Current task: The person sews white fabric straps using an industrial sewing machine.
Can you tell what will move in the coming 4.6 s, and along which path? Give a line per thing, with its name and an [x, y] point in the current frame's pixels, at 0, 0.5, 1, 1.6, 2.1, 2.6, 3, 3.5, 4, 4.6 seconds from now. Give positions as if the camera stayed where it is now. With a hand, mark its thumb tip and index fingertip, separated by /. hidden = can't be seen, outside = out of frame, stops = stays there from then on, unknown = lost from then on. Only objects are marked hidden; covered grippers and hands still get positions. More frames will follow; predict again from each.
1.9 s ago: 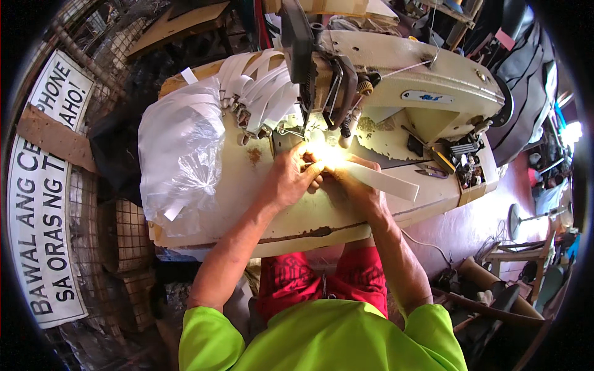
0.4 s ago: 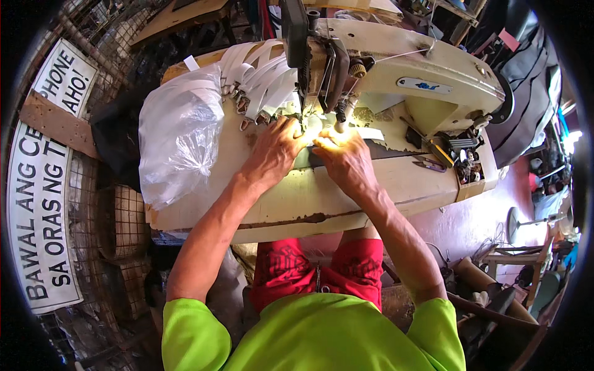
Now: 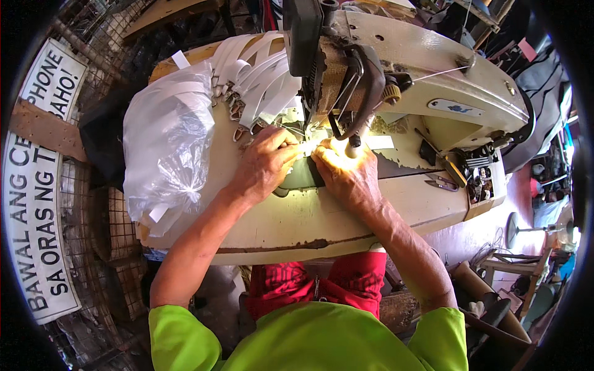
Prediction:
white fabric strap: [371, 142] [384, 141] [376, 138] [380, 135] [348, 133] [344, 136] [374, 134] [379, 131] [339, 133] [345, 128]
left hand: [293, 158]/[307, 148] [295, 156]/[301, 149] [294, 155]/[305, 144] [299, 149]/[307, 141] [297, 150]/[304, 144] [295, 152]/[305, 146] [297, 147]/[306, 140] [294, 143]/[301, 136] stops
right hand: [323, 160]/[323, 155] [326, 154]/[324, 148] [324, 153]/[322, 148] [331, 153]/[329, 145] [457, 171]/[475, 159] [374, 171]/[381, 154] [326, 145]/[326, 138] [334, 151]/[330, 141] [457, 170]/[477, 157] [460, 172]/[464, 163]

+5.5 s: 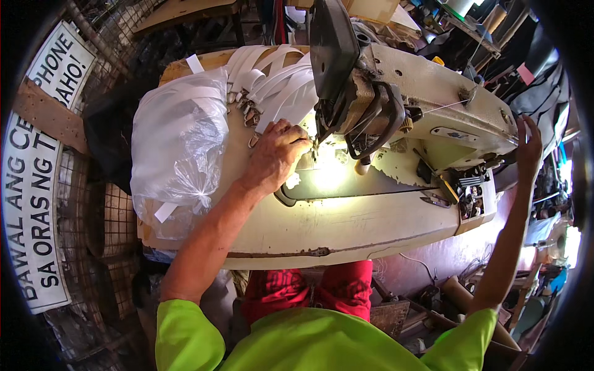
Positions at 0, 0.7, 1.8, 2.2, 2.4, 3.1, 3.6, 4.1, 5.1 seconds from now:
white fabric strap: [165, 211] [165, 211] [165, 211] [232, 271] [272, 298] [412, 196] [402, 222] [380, 213] [375, 208]
metal snap hook: hidden hidden hidden hidden hidden hidden [159, 270] [294, 153] [324, 172]
left hand: [302, 153]/[310, 146] [301, 149]/[305, 135] [226, 223]/[224, 208] [208, 283]/[203, 271] [234, 301]/[225, 292] [185, 282]/[182, 280] [154, 273]/[158, 274] [298, 169]/[298, 168] [316, 182]/[325, 173]
right hand: [525, 122]/[528, 115] [521, 141]/[518, 134] [391, 205]/[389, 197] [260, 269]/[237, 261] [287, 287]/[271, 280] [404, 189]/[401, 192] [406, 193]/[401, 194] [341, 172]/[345, 173] [330, 183]/[333, 178]

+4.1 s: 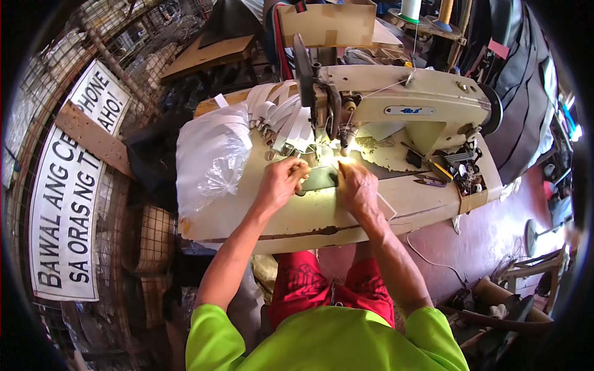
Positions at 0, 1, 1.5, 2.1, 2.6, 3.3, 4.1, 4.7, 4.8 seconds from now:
white fabric strap: [381, 202] [375, 198] [375, 203] [304, 195] [310, 194] [309, 195] [318, 211] [299, 199] [320, 211]
metal snap hook: [301, 160] [325, 171] [321, 171] [322, 165] [322, 163] [322, 167] stops
left hand: [304, 171]/[305, 171] [320, 180]/[325, 171] [321, 174]/[324, 167] [327, 174]/[328, 167] [333, 173]/[336, 166] [332, 175]/[335, 170] [333, 178]/[337, 173] stops
right hand: [339, 170]/[342, 171] [332, 180]/[334, 176] [333, 180]/[334, 173] [335, 179]/[334, 177] [343, 174]/[343, 175] [340, 177]/[336, 177] stops

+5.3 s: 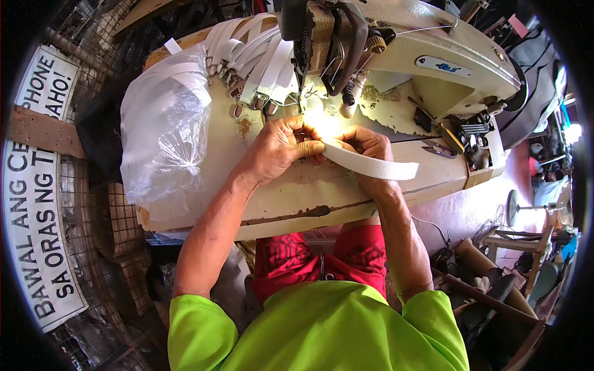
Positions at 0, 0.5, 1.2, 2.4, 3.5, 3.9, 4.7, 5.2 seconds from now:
white fabric strap: [364, 164] [367, 160] [373, 100] [365, 113] [371, 106] [372, 106] [343, 106] [342, 107]
left hand: [325, 146]/[323, 143] [324, 142]/[321, 136] [304, 126]/[306, 115] [288, 133]/[307, 123] [287, 127]/[299, 112] [291, 125]/[298, 115] [293, 120]/[301, 111] [290, 121]/[299, 110]
right hand: [333, 142]/[331, 142] [333, 144]/[332, 141] [316, 116]/[319, 116] [317, 136]/[319, 127] [321, 126]/[318, 119] [318, 124]/[317, 116] [430, 133]/[440, 119] [457, 141]/[464, 129]

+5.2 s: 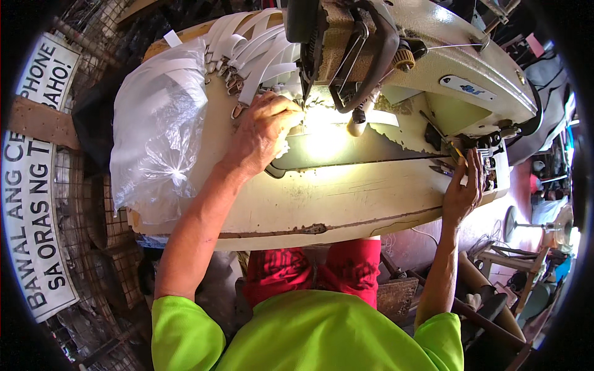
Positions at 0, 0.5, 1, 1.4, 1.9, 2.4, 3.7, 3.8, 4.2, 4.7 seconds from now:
white fabric strap: [349, 116] [347, 122] [380, 120] [384, 116] [336, 110] [346, 106] [343, 107] [348, 107] [333, 98] [284, 90]
left hand: [291, 127]/[302, 116] [292, 130]/[301, 122] [293, 129]/[301, 122] [294, 120]/[295, 101] [295, 115]/[291, 99] [298, 112]/[292, 101] [302, 114]/[303, 105] [300, 114]/[299, 105] [291, 116]/[296, 103] [261, 108]/[261, 90]
right hand: [465, 161]/[474, 149] [459, 157]/[472, 144] [325, 128]/[331, 123] [328, 129]/[333, 125] [427, 150]/[434, 136] [465, 165]/[483, 152] [520, 143]/[521, 135] [526, 140]/[530, 133] [530, 93]/[529, 86] [523, 84]/[521, 78]

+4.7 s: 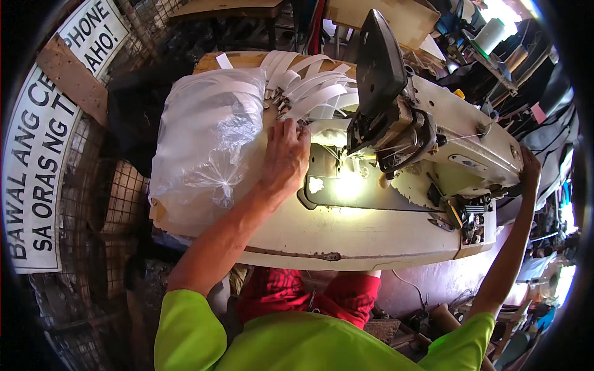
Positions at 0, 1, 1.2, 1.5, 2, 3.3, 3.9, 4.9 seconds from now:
white fabric strap: [329, 135] [323, 149] [323, 149] [323, 149] [323, 149] [323, 149] [323, 149] [333, 109]
bunch of white straps with metal hooks: [308, 87] [308, 87] [312, 93] [313, 89] [316, 109] [314, 107] [305, 96] [305, 97]
metal snap hook: [303, 124] [295, 159] [295, 159] [295, 159] [295, 159] [295, 159] [295, 159] hidden
left hand: [305, 146]/[309, 131] [282, 70]/[255, 66] [304, 75]/[281, 62] [293, 57]/[286, 52] [329, 82]/[310, 58] [340, 96]/[331, 70] [311, 94]/[297, 69] [327, 115]/[322, 96]
right hand: [524, 152]/[523, 147] [408, 229]/[412, 221] [409, 229]/[412, 220] [410, 225]/[412, 218] stops

